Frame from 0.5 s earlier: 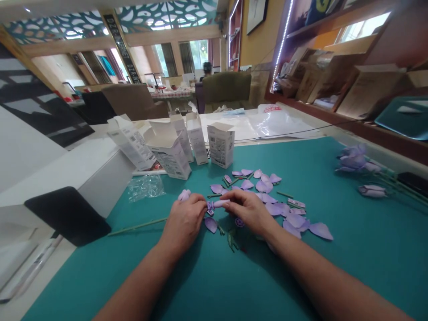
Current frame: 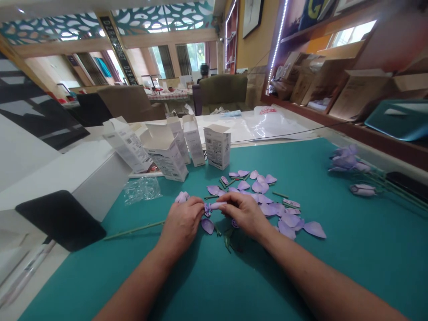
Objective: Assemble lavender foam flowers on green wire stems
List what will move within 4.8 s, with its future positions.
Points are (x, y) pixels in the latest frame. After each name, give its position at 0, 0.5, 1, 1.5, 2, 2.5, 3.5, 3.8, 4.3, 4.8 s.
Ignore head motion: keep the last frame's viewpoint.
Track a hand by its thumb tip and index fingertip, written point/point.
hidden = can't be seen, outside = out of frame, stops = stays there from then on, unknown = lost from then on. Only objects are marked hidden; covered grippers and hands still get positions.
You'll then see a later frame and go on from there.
partly assembled lavender flower head: (211, 208) (209, 204) (207, 202) (208, 204) (207, 203) (206, 202) (205, 200) (206, 199) (200, 199) (200, 199)
lavender petal: hidden hidden hidden (252, 202) (249, 202) (253, 209) (232, 201) (216, 203) (209, 200) (208, 202)
left hand: (204, 207)/(207, 211) (201, 205)/(203, 209) (199, 206)/(201, 208) (199, 206)/(202, 209) (198, 206)/(201, 206) (196, 205)/(200, 199) (196, 207)/(205, 194) (204, 209)/(204, 195) (199, 203)/(200, 196) (197, 203)/(200, 196)
right hand: (218, 206)/(216, 205) (233, 192)/(227, 191) (258, 193)/(253, 191) (257, 200)/(252, 197) (256, 203)/(241, 201) (258, 204)/(247, 204) (236, 204)/(239, 209) (221, 205)/(222, 209) (212, 203)/(219, 210) (210, 204)/(218, 214)

